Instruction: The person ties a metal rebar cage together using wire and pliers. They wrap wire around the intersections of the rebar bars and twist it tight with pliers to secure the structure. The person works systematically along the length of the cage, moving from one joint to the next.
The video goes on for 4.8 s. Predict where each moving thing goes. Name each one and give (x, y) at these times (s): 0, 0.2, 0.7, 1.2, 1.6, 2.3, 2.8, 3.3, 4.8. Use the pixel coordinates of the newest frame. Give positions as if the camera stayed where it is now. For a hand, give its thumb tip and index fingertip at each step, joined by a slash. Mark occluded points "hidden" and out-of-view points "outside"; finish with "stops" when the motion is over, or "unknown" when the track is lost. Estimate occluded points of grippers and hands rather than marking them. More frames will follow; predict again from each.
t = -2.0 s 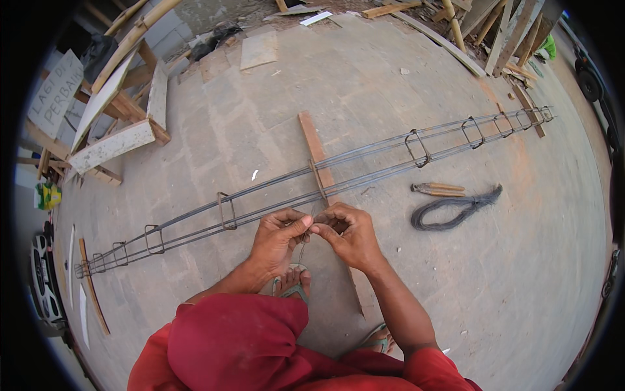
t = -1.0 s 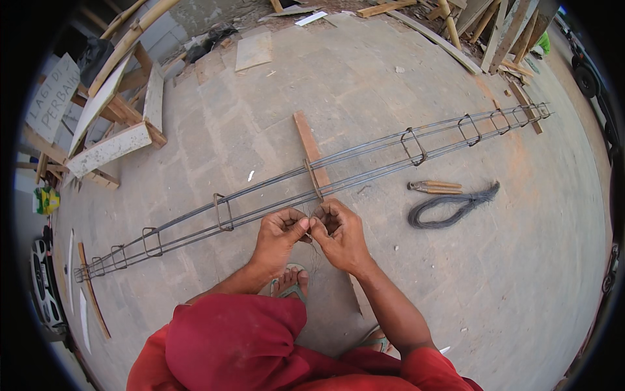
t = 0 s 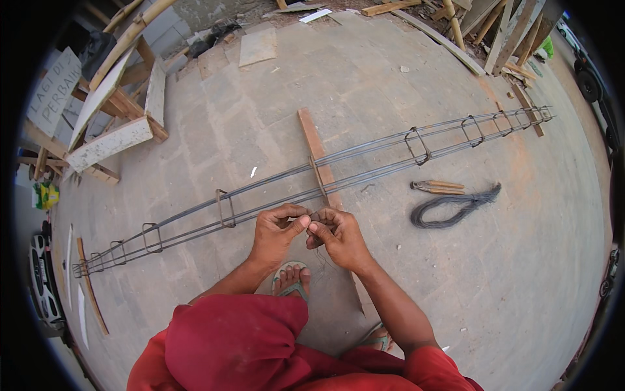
short piece of tie wire: (310, 219) (305, 226) (292, 222) (302, 217) (304, 227) (353, 213) (329, 203) (325, 198) (323, 185)
left hand: (310, 220)/(310, 216) (304, 224)/(305, 225) (281, 205)/(282, 210) (288, 191)/(287, 195) (297, 198)/(297, 201) (325, 188)/(315, 193) (322, 188)/(309, 192) (322, 185)/(316, 187) (321, 190)/(317, 190)
right hand: (310, 224)/(308, 225) (307, 230)/(306, 231) (297, 230)/(298, 235) (308, 229)/(308, 229) (310, 237)/(310, 244) (357, 222)/(360, 231) (331, 216)/(334, 217) (325, 208)/(329, 206) (327, 177)/(332, 174)

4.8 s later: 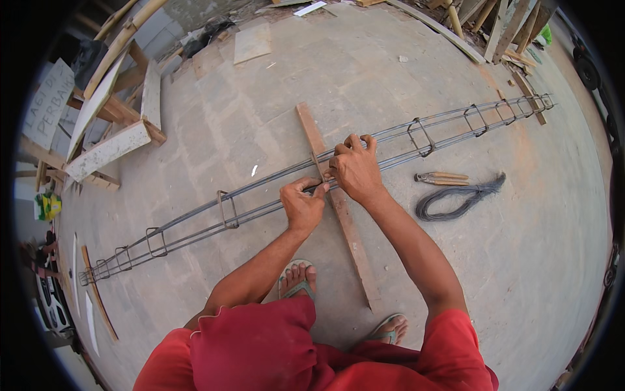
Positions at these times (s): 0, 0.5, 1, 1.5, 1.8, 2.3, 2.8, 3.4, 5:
wooden-handled pliers: (441, 178) (441, 178) (441, 178) (441, 178) (441, 178) (441, 178) (441, 178) (443, 185) (380, 173)
short piece of tie wire: (327, 181) (329, 182) (332, 185) (328, 186) (334, 179) (329, 190) (326, 189) (321, 189) (343, 190)
left hand: (325, 186)/(321, 186) (325, 185)/(323, 185) (328, 186)/(324, 189) (324, 193)/(326, 188) (330, 190)/(330, 188) (327, 192)/(327, 187) (323, 194)/(322, 187) (320, 196)/(316, 185) (347, 198)/(334, 188)
right hand: (331, 172)/(336, 169) (335, 183)/(338, 181) (344, 198)/(344, 192) (332, 201)/(334, 198) (339, 168)/(346, 170) (330, 197)/(333, 198) (405, 185)/(418, 190) (434, 187)/(438, 177) (387, 183)/(387, 176)

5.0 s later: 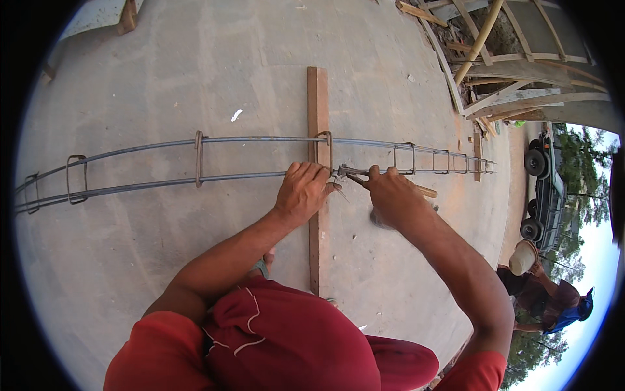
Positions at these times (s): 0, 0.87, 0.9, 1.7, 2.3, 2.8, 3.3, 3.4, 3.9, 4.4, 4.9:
wooden-handled pliers: (379, 182) (357, 188) (357, 192) (354, 213) (351, 205) (337, 211) (348, 211) (352, 208) (347, 212) stops
left hand: (334, 189)/(327, 175) (335, 191)/(328, 170) (334, 192)/(328, 169) (313, 181)/(327, 160) (307, 173)/(332, 143) (305, 175)/(333, 144) (307, 177)/(335, 142) stops
right hand: (381, 193)/(382, 185) (354, 202)/(370, 200) (354, 206)/(371, 206) (349, 206)/(357, 233) (354, 221)/(363, 228) (338, 221)/(337, 234) (345, 237)/(361, 224) (357, 230)/(372, 217) (360, 218)/(357, 251) (355, 230)/(370, 224) (346, 232)/(359, 233)

